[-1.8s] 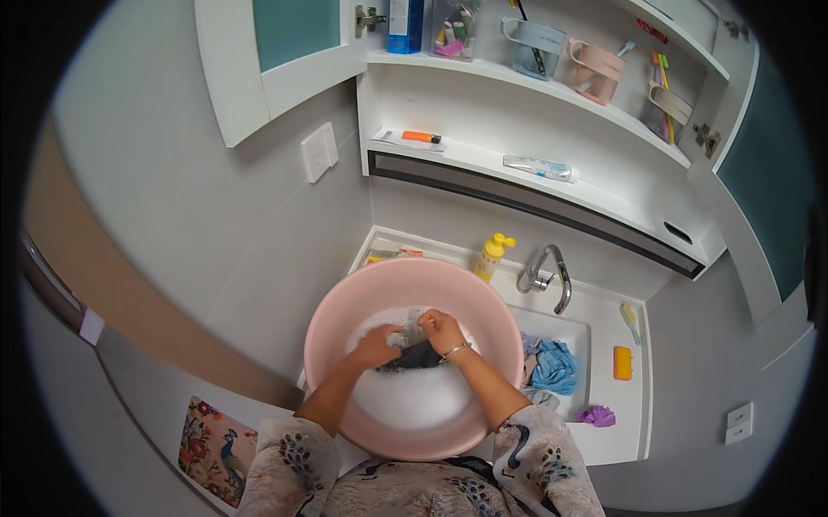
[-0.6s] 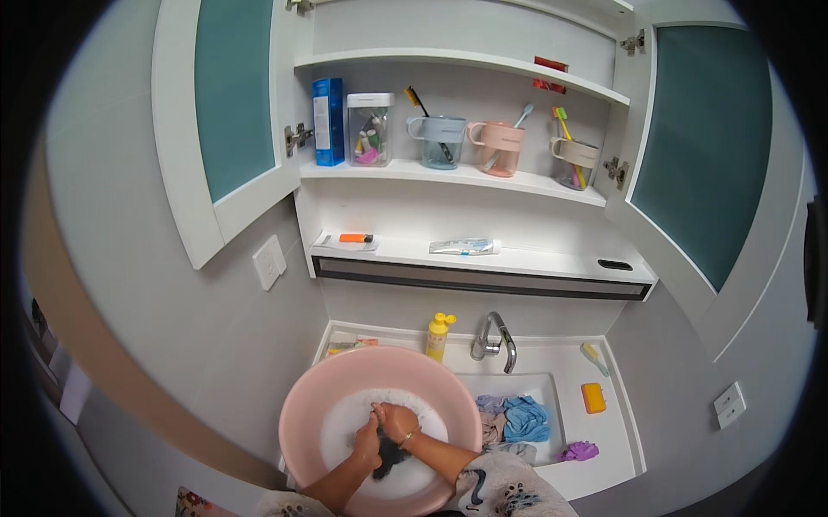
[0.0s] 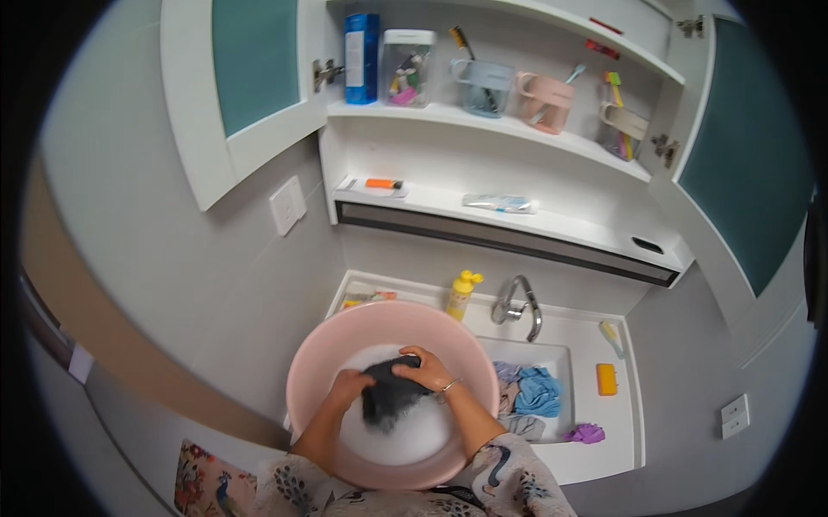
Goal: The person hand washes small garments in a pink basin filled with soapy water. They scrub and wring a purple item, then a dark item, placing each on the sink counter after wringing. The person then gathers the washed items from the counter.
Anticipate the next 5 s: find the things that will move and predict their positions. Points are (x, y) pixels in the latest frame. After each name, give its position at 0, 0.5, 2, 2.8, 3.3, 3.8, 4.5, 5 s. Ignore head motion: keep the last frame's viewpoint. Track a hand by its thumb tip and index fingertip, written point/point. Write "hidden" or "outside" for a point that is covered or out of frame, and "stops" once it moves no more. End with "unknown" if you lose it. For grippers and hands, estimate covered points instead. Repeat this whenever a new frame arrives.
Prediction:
dark gray garment: (391, 389) (387, 387) (394, 401) (375, 381) (389, 400) (383, 393) (383, 403) (389, 389)
left hand: (374, 384)/(369, 384) (372, 372)/(386, 377) (387, 368)/(400, 375) (361, 364)/(373, 368) (380, 363)/(391, 367) (358, 355)/(362, 357) (367, 358)/(383, 366) (360, 364)/(370, 373)
right hand: (397, 368)/(403, 360) (369, 388)/(371, 387) (388, 358)/(393, 370) (359, 390)/(362, 387) (384, 361)/(387, 368) (377, 371)/(376, 363) (371, 381)/(377, 385) (363, 387)/(368, 390)

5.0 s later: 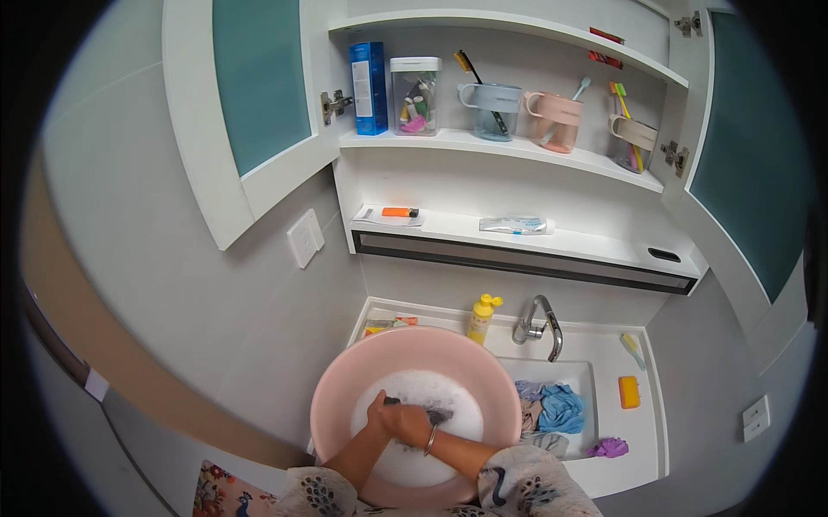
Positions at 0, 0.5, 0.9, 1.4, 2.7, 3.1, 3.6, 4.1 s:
dark gray garment: (414, 412) (416, 422) (419, 424) (410, 413) (403, 396) (423, 414) (425, 403) (391, 416)
left hand: (384, 389)/(395, 398) (405, 411)/(405, 406) (403, 389)/(417, 392) (396, 391)/(413, 394) (374, 374)/(383, 373) (409, 390)/(421, 393) (399, 390)/(406, 393) (379, 392)/(387, 394)
right hand: (388, 412)/(393, 414) (429, 402)/(428, 394) (409, 388)/(411, 395) (390, 405)/(394, 409) (421, 379)/(416, 372) (416, 377)/(417, 382) (444, 372)/(446, 381) (379, 410)/(378, 410)

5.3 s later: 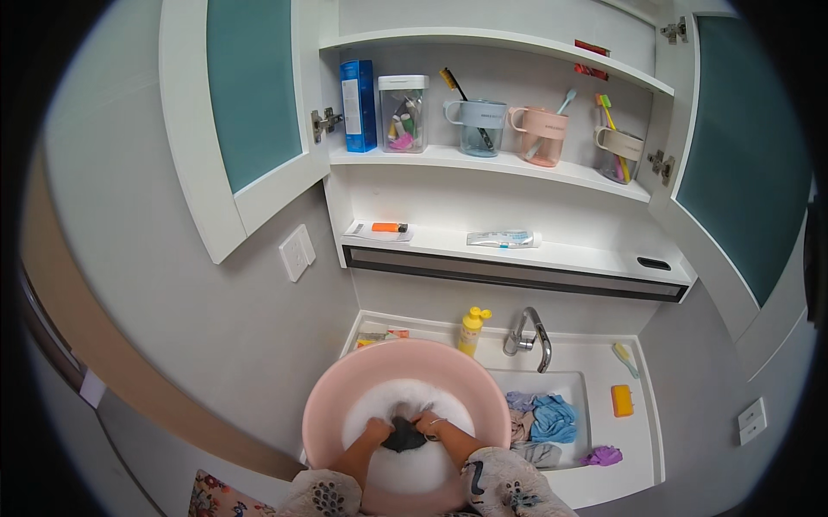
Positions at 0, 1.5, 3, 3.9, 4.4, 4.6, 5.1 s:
dark gray garment: (404, 434) (418, 399) (405, 416) (410, 424) (407, 429) (406, 434) (398, 407)
left hand: (387, 422)/(387, 421) (399, 408)/(398, 404) (380, 392)/(391, 397) (388, 406)/(391, 408) (400, 392)/(412, 395) (395, 390)/(411, 397) (375, 379)/(380, 382)
right hand: (415, 426)/(412, 421) (434, 372)/(430, 363) (378, 414)/(380, 412) (426, 401)/(428, 399) (391, 398)/(394, 394) (392, 395)/(399, 401) (403, 394)/(400, 391)

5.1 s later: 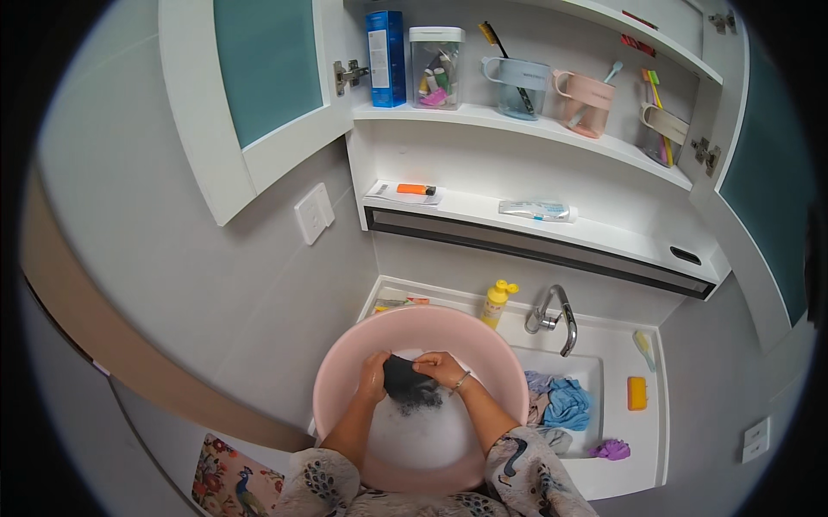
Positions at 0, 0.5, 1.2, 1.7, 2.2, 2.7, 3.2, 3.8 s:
dark gray garment: (409, 383) (410, 384) (420, 389) (422, 404) (415, 390) (423, 406) (416, 405) (415, 390)
left hand: (387, 352)/(392, 355) (385, 362)/(389, 365) (403, 367)/(405, 370) (417, 366)/(427, 369) (401, 382)/(396, 381) (415, 363)/(426, 369) (402, 366)/(412, 372) (400, 374)/(401, 376)
right hand: (415, 368)/(412, 365) (440, 358)/(443, 364) (438, 367)/(439, 361) (405, 369)/(412, 375) (427, 380)/(431, 375) (422, 360)/(427, 367) (394, 385)/(397, 385) (426, 374)/(428, 369)

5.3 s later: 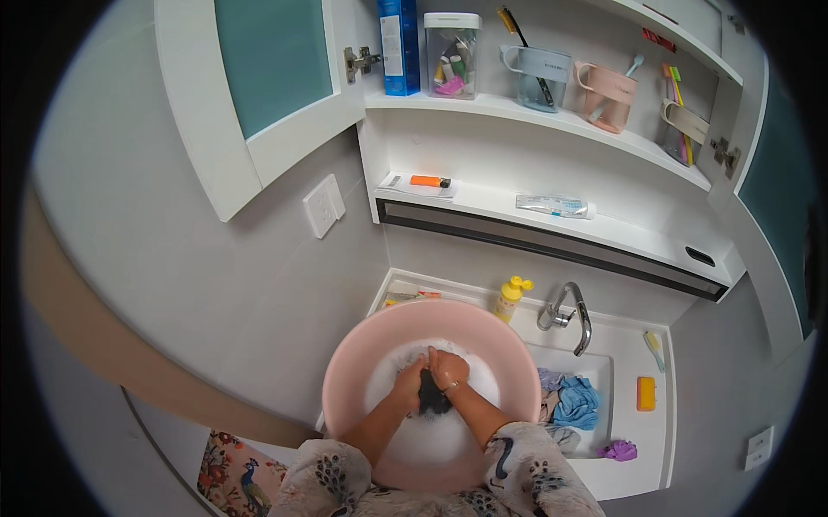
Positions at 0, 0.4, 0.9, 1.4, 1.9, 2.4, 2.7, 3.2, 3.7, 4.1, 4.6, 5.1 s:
dark gray garment: (431, 393) (431, 398) (409, 373) (425, 386) (418, 386) (417, 377) (428, 384) (395, 387) (417, 390) (419, 388) (429, 388) (424, 373)
left hand: (421, 358)/(431, 364) (429, 358)/(441, 368) (392, 346)/(403, 346) (385, 366)/(388, 367) (402, 360)/(410, 362) (408, 368)/(417, 368) (408, 359)/(418, 364) (390, 363)/(397, 369) (412, 360)/(418, 363) (400, 381)/(395, 376) (416, 357)/(425, 362) (402, 347)/(409, 347)
right hand: (424, 356)/(428, 363) (427, 352)/(433, 359) (418, 365)/(424, 375) (436, 360)/(432, 364) (418, 368)/(413, 363) (395, 381)/(399, 386) (446, 348)/(446, 354) (387, 385)/(389, 380) (414, 359)/(419, 365) (431, 381)/(432, 374) (428, 353)/(427, 358) (444, 334)/(437, 342)

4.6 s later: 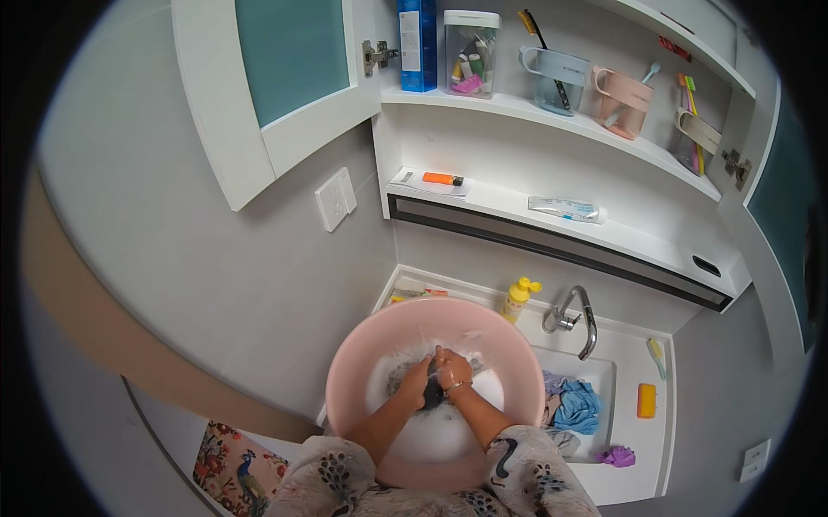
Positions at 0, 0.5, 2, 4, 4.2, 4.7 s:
dark gray garment: (433, 386) (429, 371) (448, 390) (424, 368) (431, 370) (430, 395)
left hand: (422, 355)/(430, 360) (409, 344)/(416, 345) (416, 388)/(410, 383) (412, 346)/(423, 356) (410, 343)/(427, 353) (420, 374)/(414, 371)
right hand: (434, 351)/(433, 356) (451, 333)/(444, 341) (468, 368)/(470, 363) (431, 379)/(427, 367) (437, 375)/(442, 379) (443, 368)/(452, 365)

